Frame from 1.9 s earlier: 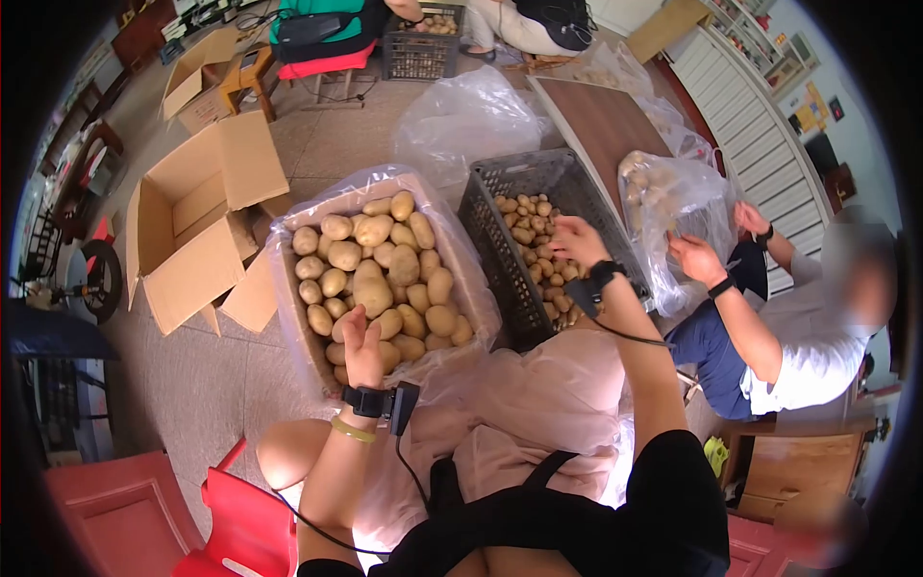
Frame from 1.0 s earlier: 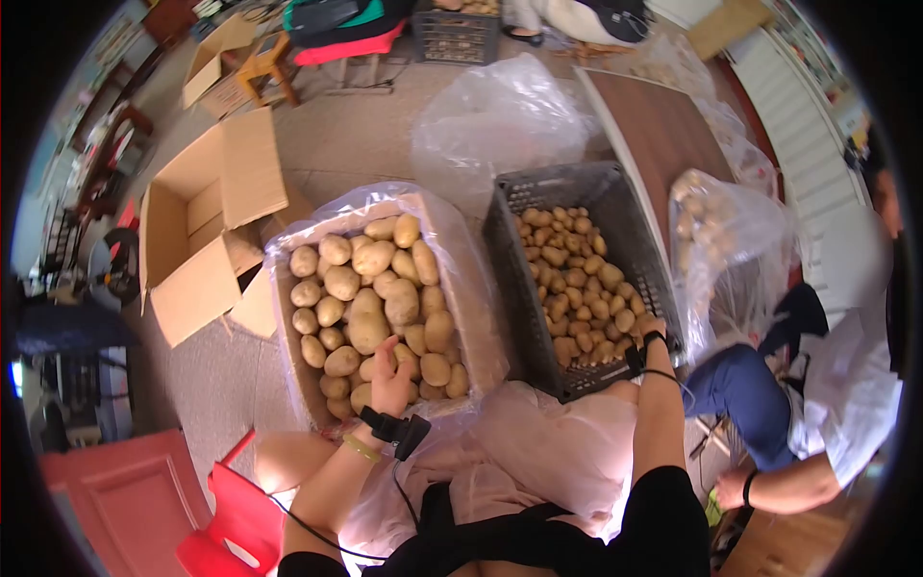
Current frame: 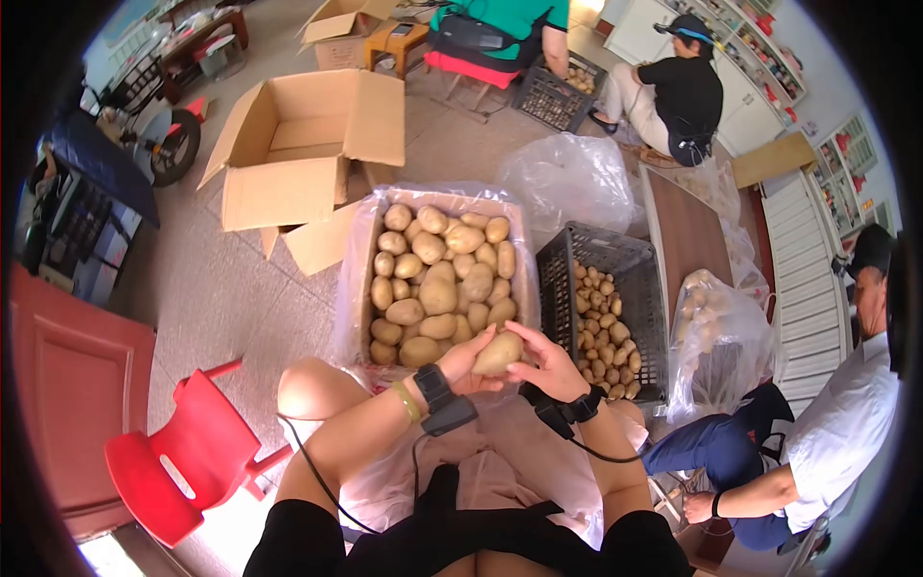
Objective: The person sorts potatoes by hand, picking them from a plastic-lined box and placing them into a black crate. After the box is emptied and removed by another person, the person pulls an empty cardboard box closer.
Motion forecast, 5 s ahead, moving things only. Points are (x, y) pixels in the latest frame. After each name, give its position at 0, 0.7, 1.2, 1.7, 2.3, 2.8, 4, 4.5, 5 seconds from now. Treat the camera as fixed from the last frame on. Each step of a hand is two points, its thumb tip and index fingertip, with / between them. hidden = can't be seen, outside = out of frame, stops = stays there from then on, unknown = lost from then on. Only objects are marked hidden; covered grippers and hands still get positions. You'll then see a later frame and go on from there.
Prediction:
large oblong potato: (498, 353) (431, 286) (417, 286) stops
small oval potato: hidden hidden hidden hidden hidden hidden (473, 314) (420, 224) (408, 231)
left hand: (490, 327)/(516, 345) (447, 340)/(429, 310) unknown
right hand: (516, 368)/(512, 323) (429, 287)/(445, 276) (417, 293)/(418, 269) (444, 286)/(449, 263) (631, 355)/(631, 357) (601, 346)/(607, 334) (486, 336)/(486, 326) (416, 232)/(425, 208) (411, 247)/(407, 232)

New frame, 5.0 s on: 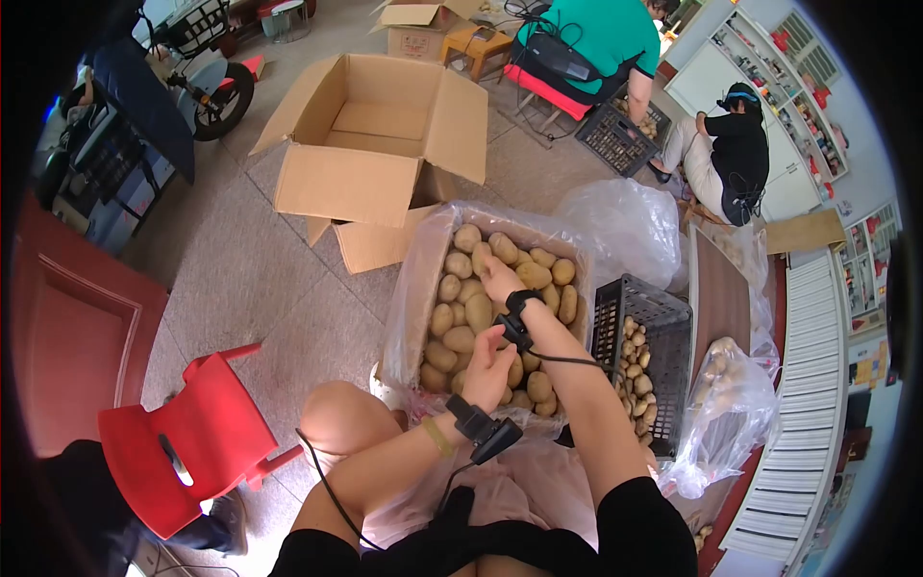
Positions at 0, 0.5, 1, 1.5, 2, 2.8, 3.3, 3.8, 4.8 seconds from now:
brown potato: hidden hidden hidden hidden hidden (645, 358) (473, 363) hidden hidden
left hand: (512, 348)/(503, 329) (515, 344)/(506, 324) (518, 349)/(515, 330) (528, 356)/(519, 339) (545, 374)/(545, 366) (544, 365)/(547, 368) (469, 365)/(462, 346) (420, 390)/(423, 375) (451, 454)/(455, 444)
right hand: (484, 275)/(480, 258) (472, 267)/(472, 256) (575, 297)/(568, 288) (610, 405)/(611, 401) (597, 403)/(599, 398) (649, 362)/(654, 353) (496, 376)/(486, 361) (460, 377)/(450, 367) (566, 444)/(565, 449)

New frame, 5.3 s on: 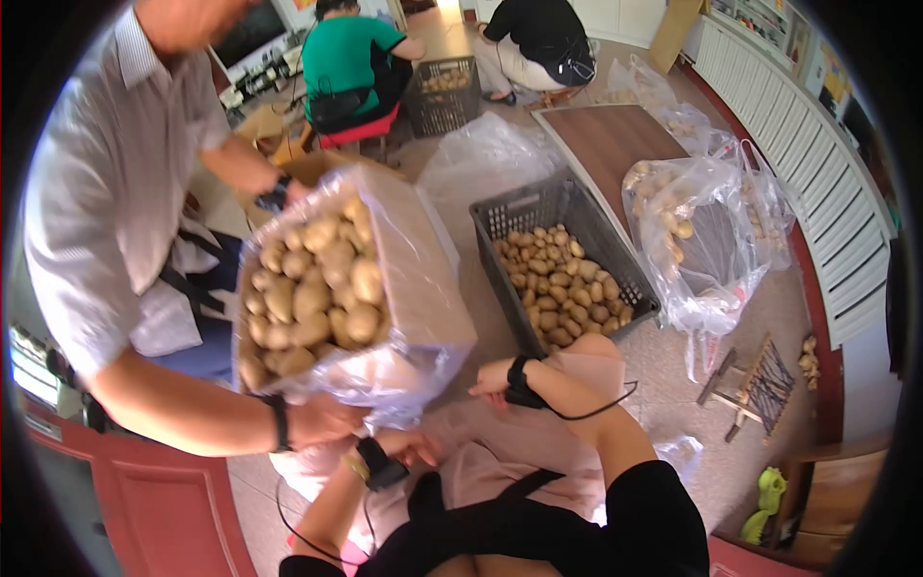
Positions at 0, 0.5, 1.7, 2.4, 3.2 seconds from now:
large empty cardboard box: (281, 151) hidden (306, 171) (270, 200) (299, 321)
left hand: (424, 440)/(435, 447) (383, 397)/(393, 404) (330, 217)/(331, 222) (234, 296)/(244, 289) (331, 415)/(336, 412)
right hand: (469, 392)/(492, 400) (464, 390)/(485, 396) (424, 338)/(446, 349) (442, 274)/(443, 275) (449, 291)/(458, 297)

